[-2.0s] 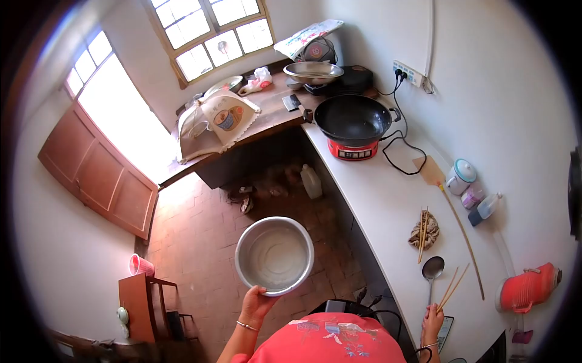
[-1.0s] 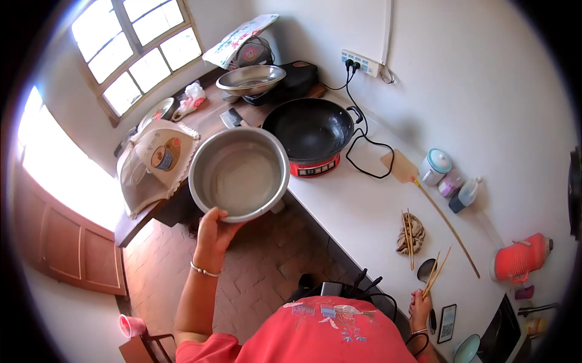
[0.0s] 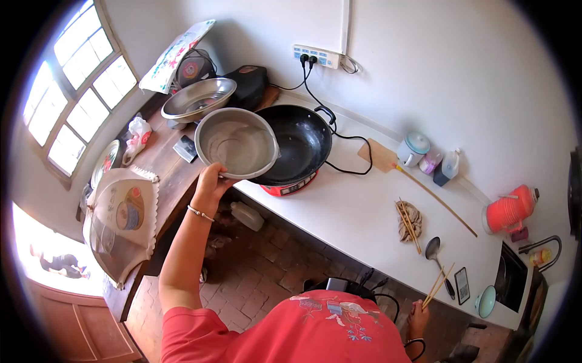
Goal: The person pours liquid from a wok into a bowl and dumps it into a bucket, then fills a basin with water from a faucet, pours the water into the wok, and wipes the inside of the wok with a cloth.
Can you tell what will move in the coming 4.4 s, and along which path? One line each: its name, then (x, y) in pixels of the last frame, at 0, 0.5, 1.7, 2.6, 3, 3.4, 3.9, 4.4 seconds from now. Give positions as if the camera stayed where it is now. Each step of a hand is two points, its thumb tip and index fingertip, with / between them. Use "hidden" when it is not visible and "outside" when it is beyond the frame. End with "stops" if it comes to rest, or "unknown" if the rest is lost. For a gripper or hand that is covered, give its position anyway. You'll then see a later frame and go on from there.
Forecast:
round metal basin: (236, 143) (238, 137) (248, 130) (355, 223) (357, 226) (359, 223) stops
bunch of wooden chopsticks: (436, 288) (436, 288) (434, 273) (412, 221) (402, 221) (412, 207) (449, 120) (332, 93)
brownish dishcloth: (409, 221) (409, 221) (409, 221) (409, 221) (409, 221) (405, 213) (429, 150) (294, 117)
left hand: (223, 168)/(228, 158) (227, 161)/(226, 148) (236, 166)/(237, 156) (333, 245)/(336, 237) (337, 246)/(338, 241) (337, 234)/(337, 238) (298, 222)/(298, 215) (225, 189)/(233, 181)
right hand: (421, 300)/(415, 306) (421, 301)/(415, 306) (427, 291)/(423, 295) (415, 244)/(417, 240) (413, 237)/(415, 228) (411, 224)/(411, 225) (437, 135)/(434, 133) (325, 95)/(323, 91)

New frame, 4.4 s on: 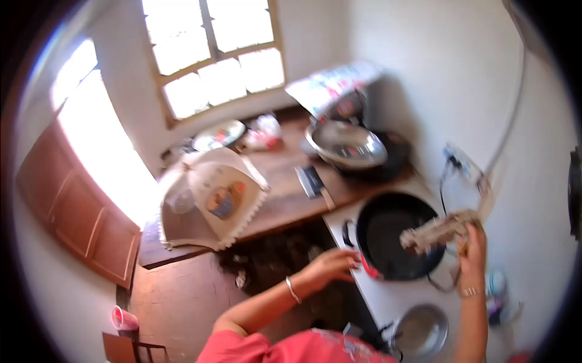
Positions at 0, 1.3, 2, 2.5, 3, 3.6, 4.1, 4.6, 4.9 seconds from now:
bunch of wooden chopsticks: (475, 227) (474, 288) (460, 271) (451, 265) (439, 257) (409, 226) (406, 242) (416, 251) (430, 253)
brownish dishcloth: (438, 232) (395, 248) (397, 244) (398, 249) (395, 255) (412, 233) (400, 231) (391, 234) (395, 229)
left hand: (351, 261)/(357, 254) (400, 238)/(390, 236) (391, 231)/(397, 216) (391, 256)/(403, 247) (391, 253)/(395, 251) (416, 237)/(415, 235) (407, 227)/(405, 223) (395, 219)/(393, 215) (391, 244)/(398, 235)
right hand: (469, 226)/(469, 221) (465, 307)/(460, 306) (454, 295)/(452, 291) (446, 292)/(446, 287) (438, 281)/(437, 277) (412, 241)/(407, 250) (405, 249)/(404, 262) (426, 269)/(424, 281) (434, 271)/(430, 277)

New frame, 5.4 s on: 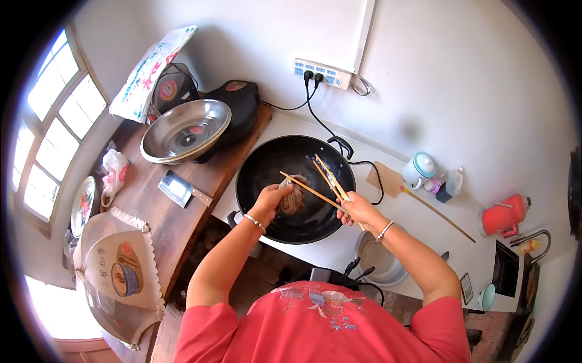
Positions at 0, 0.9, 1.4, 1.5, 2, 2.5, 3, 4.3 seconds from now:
bunch of wooden chopsticks: (329, 191) (295, 191) (329, 208) (352, 206) (428, 268) (425, 268) (425, 253) (425, 240)
brownish dishcloth: (291, 195) (290, 178) (274, 172) (275, 178) (275, 200) (284, 194) (270, 171) (312, 164)
left hand: (291, 185)/(294, 187) (296, 175)/(284, 172) (281, 168)/(272, 164) (282, 172)/(274, 167) (274, 195)/(273, 189) (277, 184)/(280, 179) (260, 158)/(263, 153) (318, 153)/(315, 147)
right hand: (341, 202)/(339, 204) (302, 205)/(307, 203) (348, 227)/(352, 225) (373, 234)/(375, 232) (423, 290)/(423, 289) (414, 287)/(424, 281) (428, 254)/(433, 245) (341, 138)/(340, 144)

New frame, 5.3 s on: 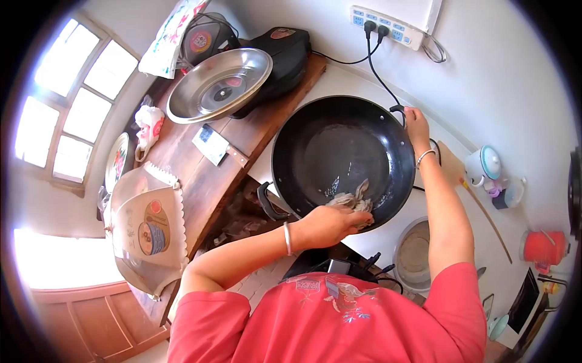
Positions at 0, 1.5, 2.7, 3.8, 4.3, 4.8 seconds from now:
brownish dishcloth: (352, 201) (325, 186) (341, 136) (347, 164) (358, 184) (349, 191)
left hand: (357, 232)/(357, 227) (315, 217)/(311, 211) (351, 135)/(350, 121) (361, 190)/(367, 186) (347, 185)/(351, 184) (330, 203)/(333, 202)

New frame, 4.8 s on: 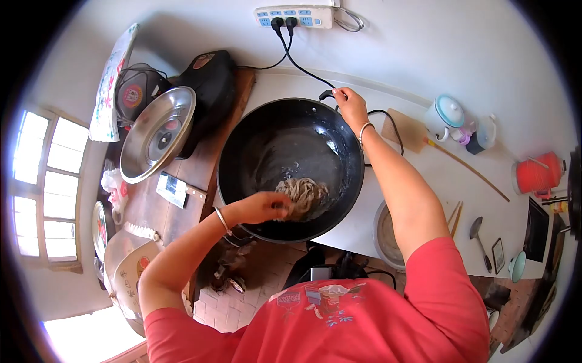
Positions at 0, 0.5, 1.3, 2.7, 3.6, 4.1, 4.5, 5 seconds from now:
brownish dishcloth: (301, 195) (305, 179) (306, 164) (299, 192) (278, 181) (306, 168) (287, 153) (274, 162)
left hand: (286, 213)/(289, 211) (326, 208)/(329, 204) (308, 132)/(306, 128) (297, 232)/(295, 230) (262, 218)/(261, 212) (317, 216)/(332, 199) (319, 168)/(326, 150) (286, 185)/(295, 164)

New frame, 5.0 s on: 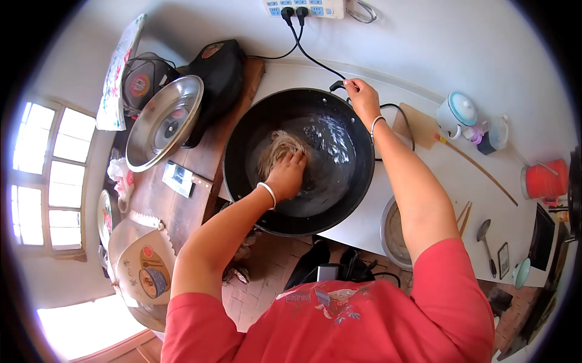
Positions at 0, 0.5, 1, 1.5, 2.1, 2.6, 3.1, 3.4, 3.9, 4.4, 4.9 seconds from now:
brownish dishcloth: (282, 152) (310, 179) (286, 181) (287, 152) (317, 127) (325, 170) (284, 161) (296, 142) (321, 146) (309, 133) (325, 144)
left hand: (294, 176)/(303, 155) (334, 215)/(341, 200) (254, 213)/(254, 210) (270, 148)/(259, 143) (336, 116)/(326, 108) (352, 201)/(349, 197) (284, 196)/(285, 178) (294, 167)/(293, 146) (334, 160)/(338, 151) (294, 102)/(284, 99) (343, 115)/(342, 110)

